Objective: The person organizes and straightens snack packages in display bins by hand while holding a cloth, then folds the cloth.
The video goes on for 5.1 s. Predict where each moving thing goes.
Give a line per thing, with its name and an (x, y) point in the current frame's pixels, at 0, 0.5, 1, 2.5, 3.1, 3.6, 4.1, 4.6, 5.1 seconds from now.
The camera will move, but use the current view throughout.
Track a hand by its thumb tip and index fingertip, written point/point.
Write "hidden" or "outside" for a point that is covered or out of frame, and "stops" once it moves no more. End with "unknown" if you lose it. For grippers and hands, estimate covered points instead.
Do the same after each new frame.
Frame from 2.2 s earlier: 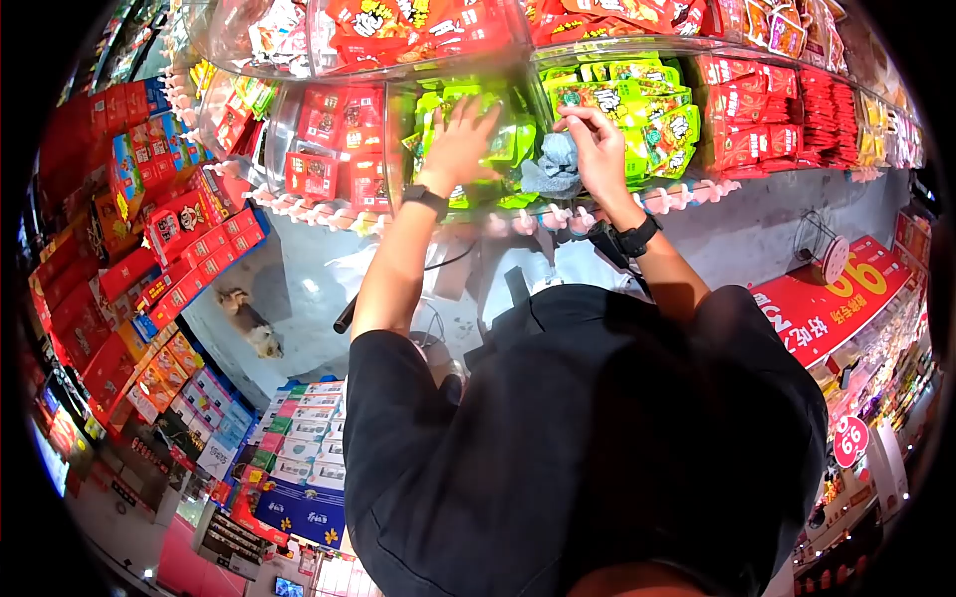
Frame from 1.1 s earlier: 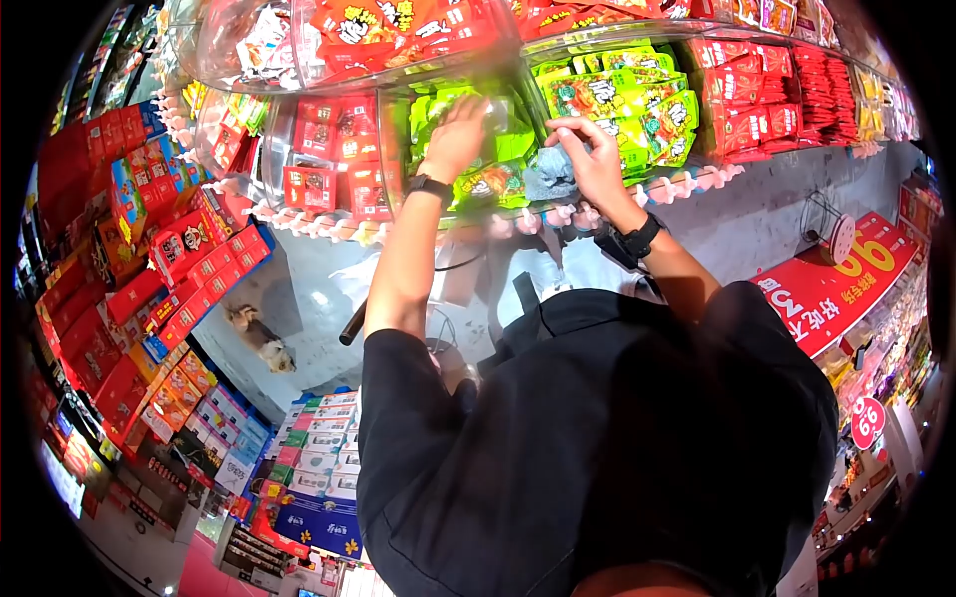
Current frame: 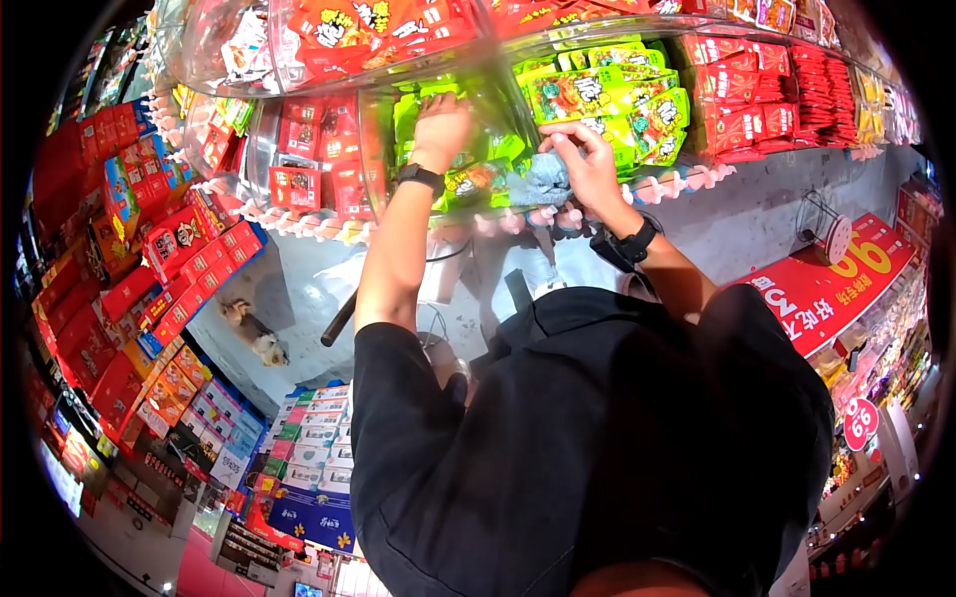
blue-gray cloth: (538, 181) (546, 178) (564, 173) (597, 166) (572, 148) (552, 120) (638, 98) (694, 56) (507, 160)
red snack packet with white label: hidden hidden hidden hidden hidden (414, 14) (418, 7) (422, 36) (457, 162)
green snack packet: (466, 131) (466, 121) (473, 121) (448, 141) (448, 141) (448, 141) (448, 141) hidden hidden
left hand: (461, 118)/(463, 106) (458, 100)/(463, 90) (449, 103)/(444, 99) (417, 171)/(418, 170) (500, 141)/(494, 121) (523, 110)/(512, 84) (403, 8)/outside (353, 42)/(310, 21) (454, 194)/(478, 134)
right hand: (553, 137)/(541, 130) (558, 133)/(544, 126) (575, 123)/(562, 118) (611, 114)/(597, 110) (597, 93)/(582, 86) (558, 99)/(544, 75) (637, 73)/(627, 54) (701, 43)/outside (499, 192)/(468, 151)

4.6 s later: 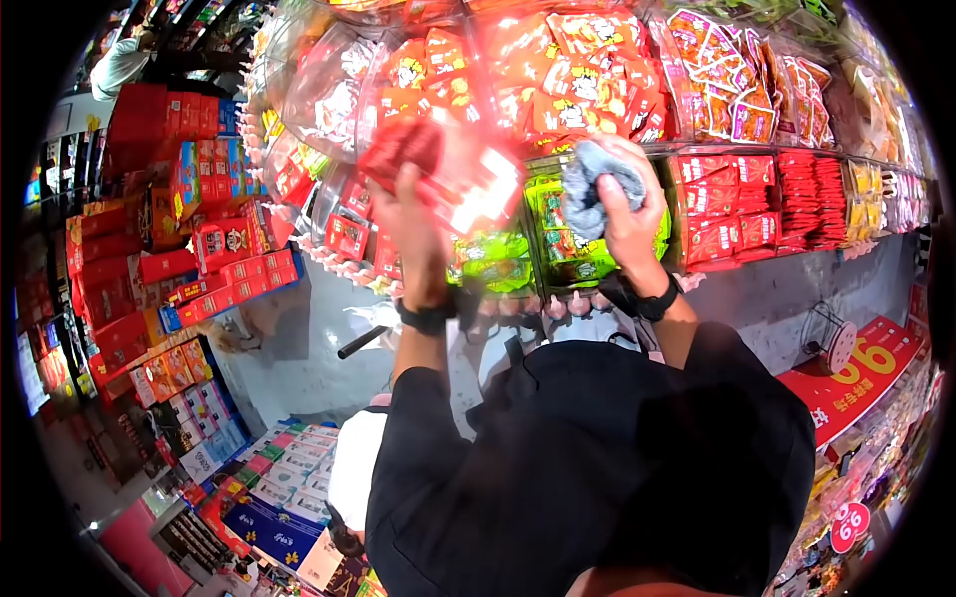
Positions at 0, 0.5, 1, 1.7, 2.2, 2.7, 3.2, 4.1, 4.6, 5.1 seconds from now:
blue-gray cloth: (595, 187) (482, 248) (447, 304) (412, 290) (460, 265) (471, 254) (447, 297) (554, 224) (645, 152) (660, 148)
red snack packet with white label: (445, 167) (459, 244) (439, 271) (395, 293) (416, 287) (465, 243) (473, 224) (428, 126) (445, 123) (427, 121)
left hand: (408, 164)/(387, 140) (450, 265)/(475, 230) (420, 288)/(456, 252) (377, 306)/(398, 278) (362, 277)/(397, 251) (439, 247)/(440, 214) (434, 252)/(475, 207) (465, 152)/(410, 97) (443, 136)/(456, 85) (580, 128)/(592, 90)
right hand: (599, 177)/(596, 146) (476, 267)/(460, 239) (443, 309)/(423, 300) (407, 304)/(401, 276) (460, 245)/(462, 219) (454, 279)/(464, 229) (456, 311)/(437, 274) (569, 193)/(559, 191) (612, 88)/(626, 61) (636, 73)/(637, 48)

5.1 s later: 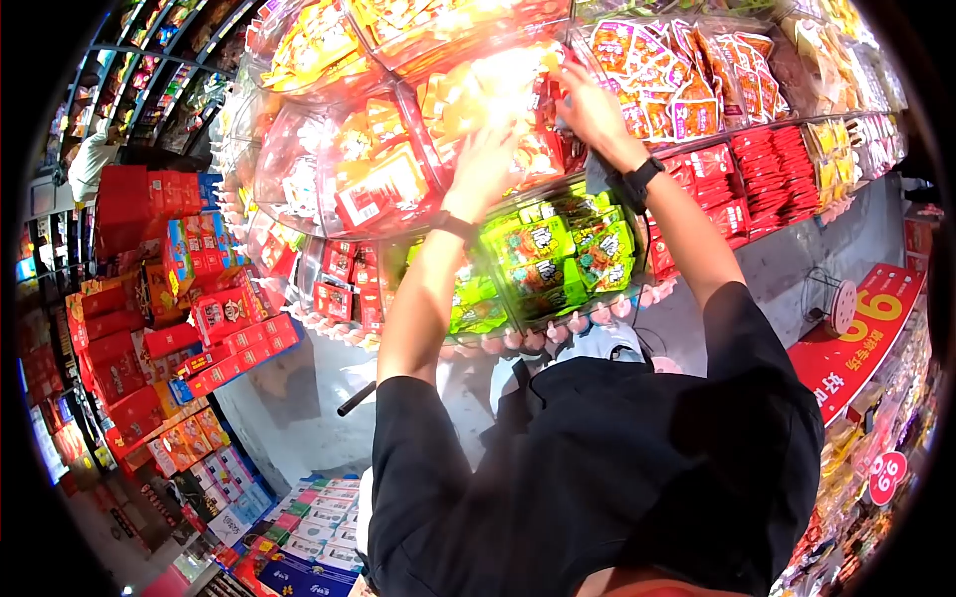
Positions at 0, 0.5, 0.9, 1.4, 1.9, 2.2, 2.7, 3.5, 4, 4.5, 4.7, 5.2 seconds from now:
blue-gray cloth: (597, 172) (609, 154) (662, 114) (791, 111) (700, 202) (782, 191) (612, 136) (613, 170) (612, 193) (600, 176) (596, 134) hidden
red-orange snack packet: hidden (556, 108) (595, 99) (606, 140) (618, 193) (587, 171) (549, 147) (505, 150) (540, 157) (527, 139) (519, 77) (523, 113)
left hand: (517, 171)/(521, 131) (502, 171)/(484, 138) (533, 163)/(530, 143) (575, 192)/(569, 175) (591, 206)/(579, 184) (563, 226)/(553, 210) (525, 153)/(502, 128) (505, 153)/(473, 131) (541, 182)/(523, 137) (520, 159)/(520, 116) (523, 104)/(521, 52) (521, 161)/(526, 109)
right hand: (560, 104)/(557, 77) (574, 84)/(582, 77) (638, 72)/(643, 65) (767, 38)/(762, 38) (678, 163)/(662, 128) (763, 150)/(755, 139) (600, 120)/(592, 105) (544, 173)/(536, 162) (558, 153)/(549, 125) (546, 141)/(546, 125) (542, 72)/(546, 54) (551, 119)/(543, 110)

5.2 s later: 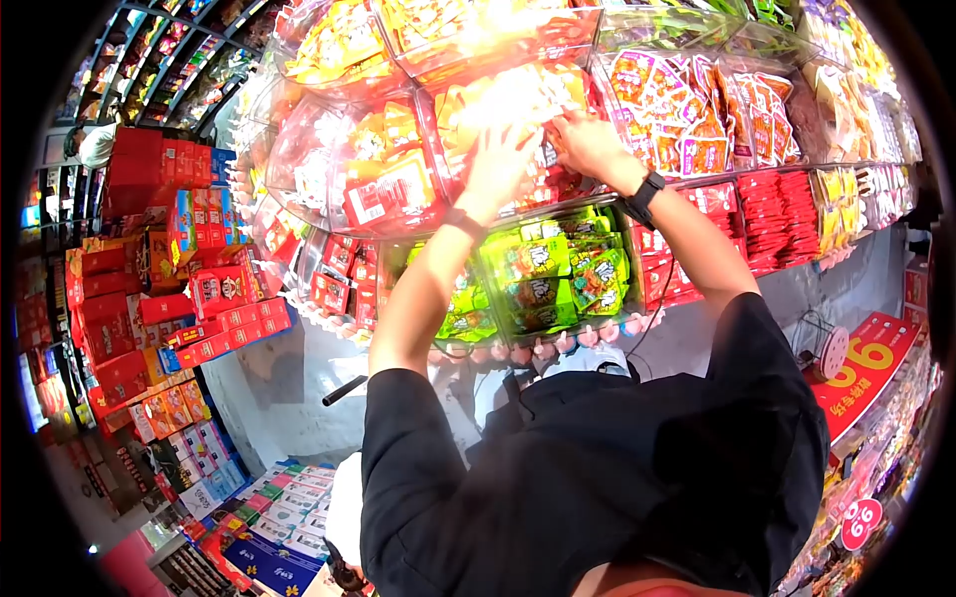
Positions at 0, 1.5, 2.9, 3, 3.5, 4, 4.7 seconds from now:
red-orange snack packet: hidden hidden hidden hidden hidden (471, 125) (459, 94)
left hand: (528, 181)/(538, 131) (549, 180)/(552, 163) (534, 196)/(544, 175) (532, 194)/(541, 173) (492, 102)/(496, 80) (463, 126)/(459, 112) (436, 98)/(419, 88)
right hand: (561, 144)/(555, 133) (607, 161)/(601, 149) (577, 174)/(584, 173) stops

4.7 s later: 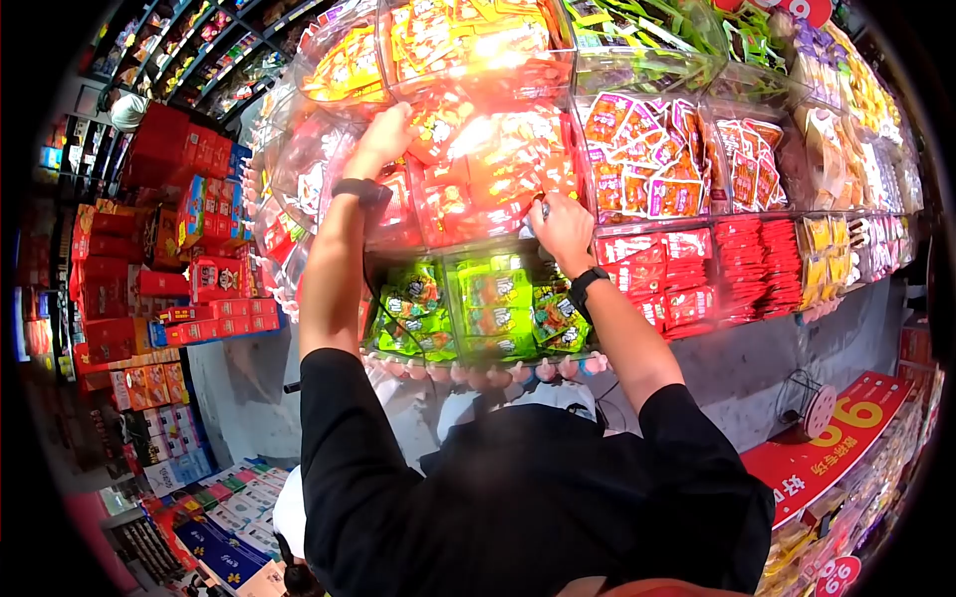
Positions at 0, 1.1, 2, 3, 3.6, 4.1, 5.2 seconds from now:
blue-gray cloth: (532, 224) (528, 197) (527, 201) (526, 211) (525, 215) (531, 273) (453, 382)
red-orange snack packet: (439, 125) (477, 137) (491, 152) hidden hidden hidden hidden
left hand: (419, 127)/(405, 116) (463, 147)/(449, 126) (483, 165)/(484, 137) (474, 187)/(478, 178) (475, 193)/(470, 174) (499, 209)/(485, 178) (454, 393)/(449, 365)
right hand: (540, 201)/(549, 208) (512, 138)/(528, 114) (521, 159)/(521, 144) (526, 191)/(519, 175) (537, 197)/(534, 183) (542, 256)/(538, 247) (455, 394)/(447, 363)

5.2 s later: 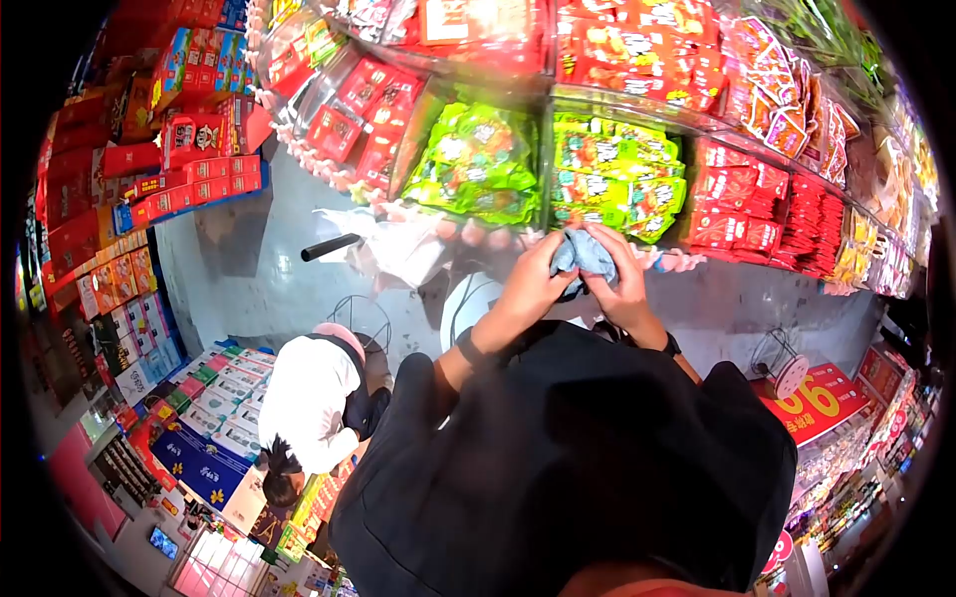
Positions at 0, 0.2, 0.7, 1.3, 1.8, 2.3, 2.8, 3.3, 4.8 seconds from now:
blue-gray cloth: (583, 257) (502, 276) (434, 302) (515, 349) (523, 290) (476, 278) (466, 314) (444, 396) (262, 286)
small glossy red snack packet: hidden hidden hidden hidden hidden hidden hidden (422, 375) (276, 333)
left hand: (576, 271)/(574, 233) (490, 290)/(489, 256) (414, 315)/(412, 287) (486, 364)/(485, 335) (452, 193)/(463, 183) (91, 400)/(70, 298) (410, 305)/(418, 282) (390, 358)/(427, 318) (255, 339)/(265, 280)
right hand: (586, 273)/(588, 231) (515, 292)/(515, 254) (440, 315)/(463, 285) (506, 365)/(547, 302) (544, 289)/(553, 273) (487, 274)/(480, 249) (489, 308)/(477, 283) (456, 414)/(459, 379) (279, 302)/(257, 280)

